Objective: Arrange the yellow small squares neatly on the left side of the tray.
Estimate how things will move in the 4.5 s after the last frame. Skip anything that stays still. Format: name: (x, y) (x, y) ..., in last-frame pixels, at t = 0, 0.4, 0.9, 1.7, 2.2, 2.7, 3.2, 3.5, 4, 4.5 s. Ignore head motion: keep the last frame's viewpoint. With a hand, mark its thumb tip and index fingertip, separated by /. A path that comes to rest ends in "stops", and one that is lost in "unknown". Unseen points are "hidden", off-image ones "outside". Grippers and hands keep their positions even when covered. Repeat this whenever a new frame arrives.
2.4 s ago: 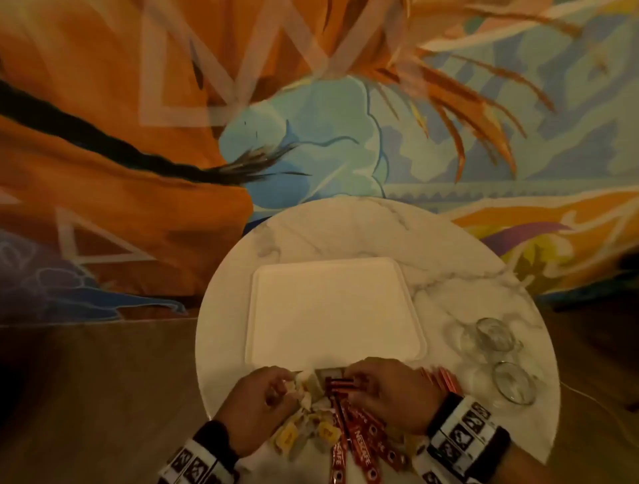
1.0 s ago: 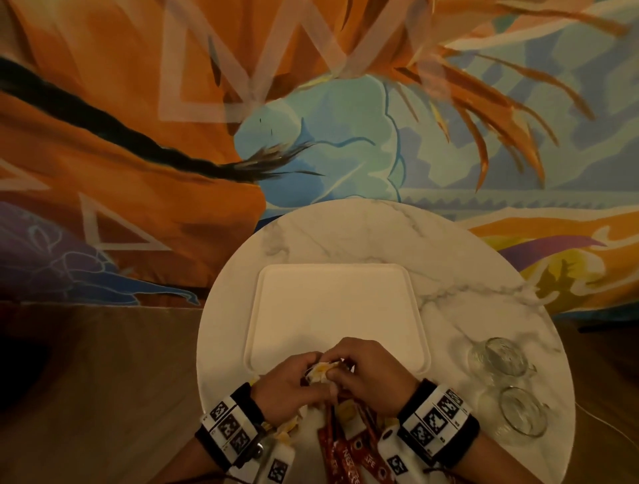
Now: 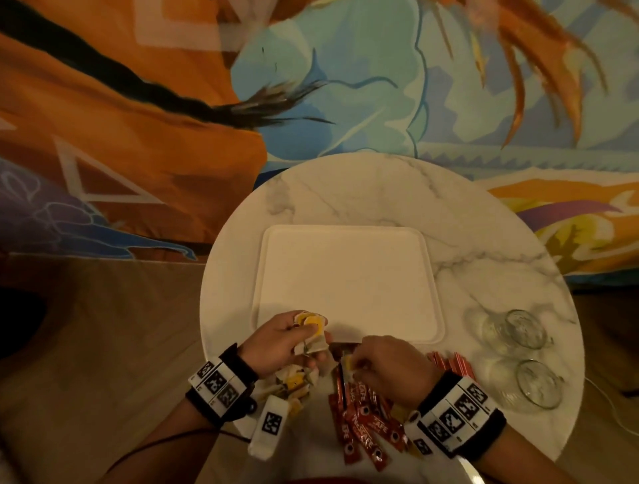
yellow-tagged tea bag: hidden (310, 294) (284, 272) (270, 232) (274, 228) stops
yellow-tagged tea bag: hidden hidden hidden hidden (259, 236) (266, 231) (290, 225) (294, 234) (289, 226) hidden
yellow-tagged tea bag: hidden hidden hidden hidden hidden (246, 232) (246, 234) (252, 229) (270, 226) (269, 216)
yellow-tagged tea bag: hidden hidden hidden hidden hidden hidden hidden (254, 237) (260, 231) (267, 226)
left hand: (317, 325)/(327, 326) (309, 300)/(319, 303) (280, 275)/(283, 278) (246, 247)/(254, 240) (253, 242)/(258, 238) (265, 236)/(263, 238) (255, 246)/(261, 237) (260, 244)/(267, 233) (269, 236)/(278, 235) (270, 234)/(280, 224)
right hand: (354, 369)/(349, 370) (315, 315)/(309, 312) (293, 271)/(291, 272) (276, 227)/(275, 230) (280, 223)/(281, 225) (269, 226)/(268, 230) (291, 221)/(290, 221) (294, 233)/(296, 231) (290, 225)/(292, 224) (281, 222)/(283, 218)

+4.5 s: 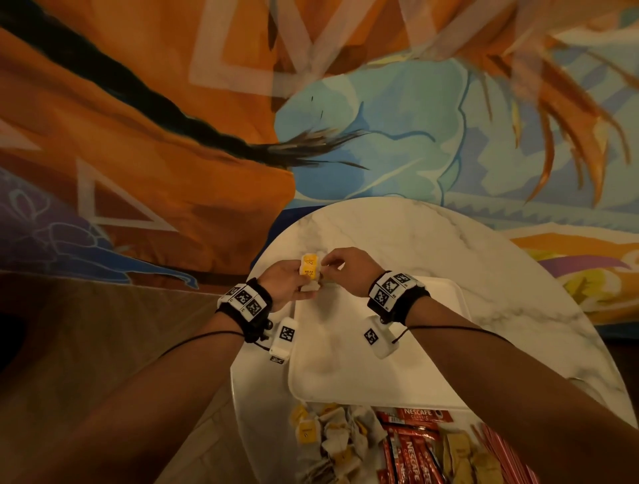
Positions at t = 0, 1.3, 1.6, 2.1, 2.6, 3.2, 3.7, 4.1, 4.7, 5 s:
yellow-tagged tea bag: (310, 261) (344, 274) stops
yellow-tagged tea bag: (308, 271) (310, 287) (310, 293) stops
bunch of yellow-tagged tea bags: hidden hidden hidden hidden (345, 426) (346, 440) (349, 430) (351, 397) (347, 381) (338, 372)
left hand: (311, 280)/(322, 271) (307, 291)/(304, 298) (309, 298)/(304, 305) (307, 295)/(295, 292) (339, 396)/(334, 372) (349, 464)/(348, 422) (350, 443)/(345, 428) (356, 402)/(361, 387) (339, 370)/(354, 367) (340, 351)/(358, 356)
right hand: (323, 268)/(323, 264) (351, 275)/(351, 277) (352, 273)/(355, 274) (352, 294)/(352, 293) (363, 382)/(357, 364) (354, 468)/(357, 434) (365, 439)/(361, 432) (382, 401)/(378, 397) (371, 368)/(369, 356) (356, 368)/(353, 357)

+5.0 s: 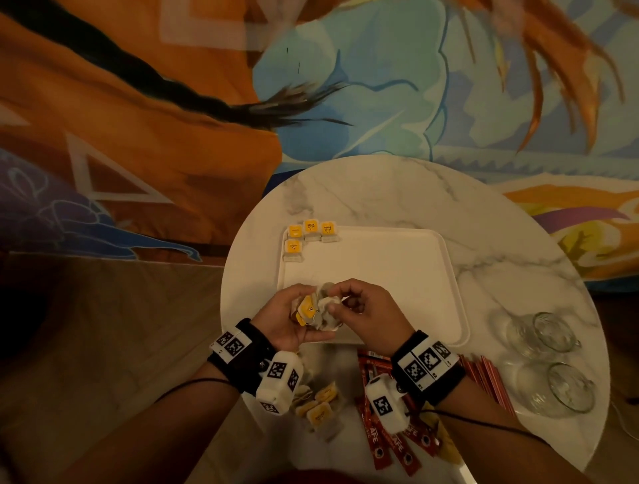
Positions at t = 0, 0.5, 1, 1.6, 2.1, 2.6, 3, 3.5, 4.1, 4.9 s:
yellow-tagged tea bag: hidden hidden (315, 273) (322, 253) (314, 246) (312, 258) (311, 255) (308, 241) (305, 236) (303, 235)
bunch of yellow-tagged tea bags: (313, 309) (306, 289) (300, 270) (292, 274) (296, 275) (296, 277) (296, 277) (278, 265) (279, 259) (276, 260)
left hand: (317, 291)/(335, 297) (315, 292)/(320, 271) (319, 288)/(316, 263) (296, 269)/(301, 260) (305, 266)/(308, 260) (302, 268)/(307, 260) (307, 273)/(311, 265) (284, 256)/(288, 251) stops
right hand: (331, 305)/(328, 295) (336, 283)/(329, 281) (322, 289)/(320, 276) (333, 267)/(333, 265) (321, 261)/(322, 249) (318, 273)/(322, 263) (318, 270)/(318, 264) (322, 252)/(320, 253) (312, 242)/(319, 242) (312, 251)/(314, 243)

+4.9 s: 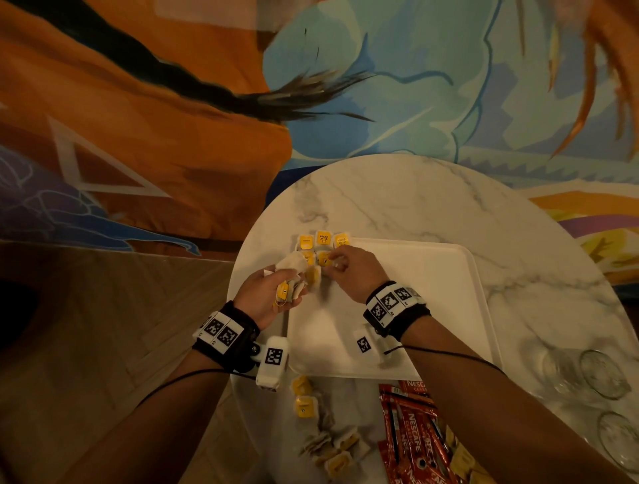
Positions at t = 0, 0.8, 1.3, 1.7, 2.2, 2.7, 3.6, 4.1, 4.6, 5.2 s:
yellow-tagged tea bag: (312, 275) (316, 284) (351, 274) (346, 265) (346, 256) stops
white tea bag: hidden hidden hidden hidden hidden (301, 258) (321, 276) (314, 278) (302, 276) (304, 275)
bunch of yellow-tagged tea bags: (290, 280) (286, 287) (294, 287) (306, 280) (305, 279) (294, 282) (297, 300) (294, 304) (274, 304) (286, 301)
left hand: (295, 271)/(302, 270) (295, 273)/(297, 272) (304, 275)/(308, 272) (320, 270)/(321, 271) (317, 267)/(322, 267) (302, 269)/(312, 262) (305, 275)/(315, 280) (308, 286)/(314, 286) (282, 293)/(288, 287) (296, 286)/(300, 280)
right hand: (328, 268)/(330, 258) (318, 278)/(320, 279) (353, 272)/(357, 272) (349, 263)/(353, 263) (356, 255)/(360, 241) (349, 261)/(353, 247) (330, 274)/(332, 272) (314, 285)/(315, 285) (307, 279)/(312, 278) (303, 276)/(305, 285)

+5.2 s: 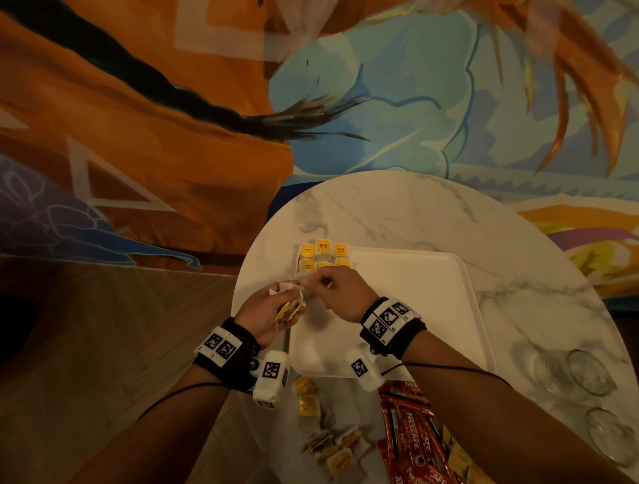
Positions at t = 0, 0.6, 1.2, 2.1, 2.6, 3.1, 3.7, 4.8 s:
yellow-tagged tea bag: hidden (314, 293) (330, 273) (325, 278) stops
yellow-tagged tea bag: hidden hidden hidden hidden (313, 302) (329, 289) (346, 287) hidden
bunch of yellow-tagged tea bags: (289, 304) (294, 306) (292, 308) (295, 305) (298, 299) (299, 303) (300, 298) (285, 301)
left hand: (298, 290)/(302, 285) (305, 293)/(309, 288) (302, 287)/(307, 290) (295, 309)/(305, 288) (300, 296)/(313, 279) (303, 272)/(317, 281) (302, 303)/(307, 281) (300, 289)/(303, 288)
right hand: (305, 280)/(307, 289) (325, 285)/(315, 286) (337, 269)/(336, 271) (325, 275)/(333, 269) (328, 309)/(315, 299) (333, 286)/(332, 283) (349, 283)/(351, 281) (322, 292)/(319, 290)

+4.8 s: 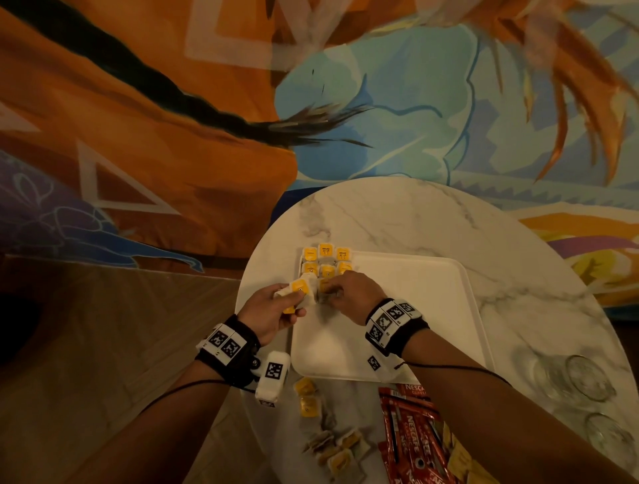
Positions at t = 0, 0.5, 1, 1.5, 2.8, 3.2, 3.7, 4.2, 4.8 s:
yellow-tagged tea bag: (300, 287) (310, 289) (319, 280) (307, 299) (309, 297) (309, 297) hidden hidden hidden
yellow-tagged tea bag: hidden hidden hidden (281, 296) (329, 299) stops
yellow-tagged tea bag: hidden hidden hidden (264, 309) (291, 299) (292, 298) (308, 300) (347, 290) (343, 297)
left hand: (302, 291)/(305, 291) (301, 285)/(310, 286) (287, 288)/(293, 286) (275, 294)/(279, 286) (293, 293)/(301, 288) (293, 291)/(302, 289) (306, 294)/(307, 295) (318, 301)/(315, 295) (312, 304)/(327, 300)
right hand: (324, 295)/(321, 292) (315, 293)/(320, 299) (325, 284)/(327, 286) (314, 300)/(317, 303) (332, 300)/(337, 301) (325, 296)/(334, 298) (321, 288)/(324, 292) (351, 288)/(356, 292) (342, 300)/(356, 303)

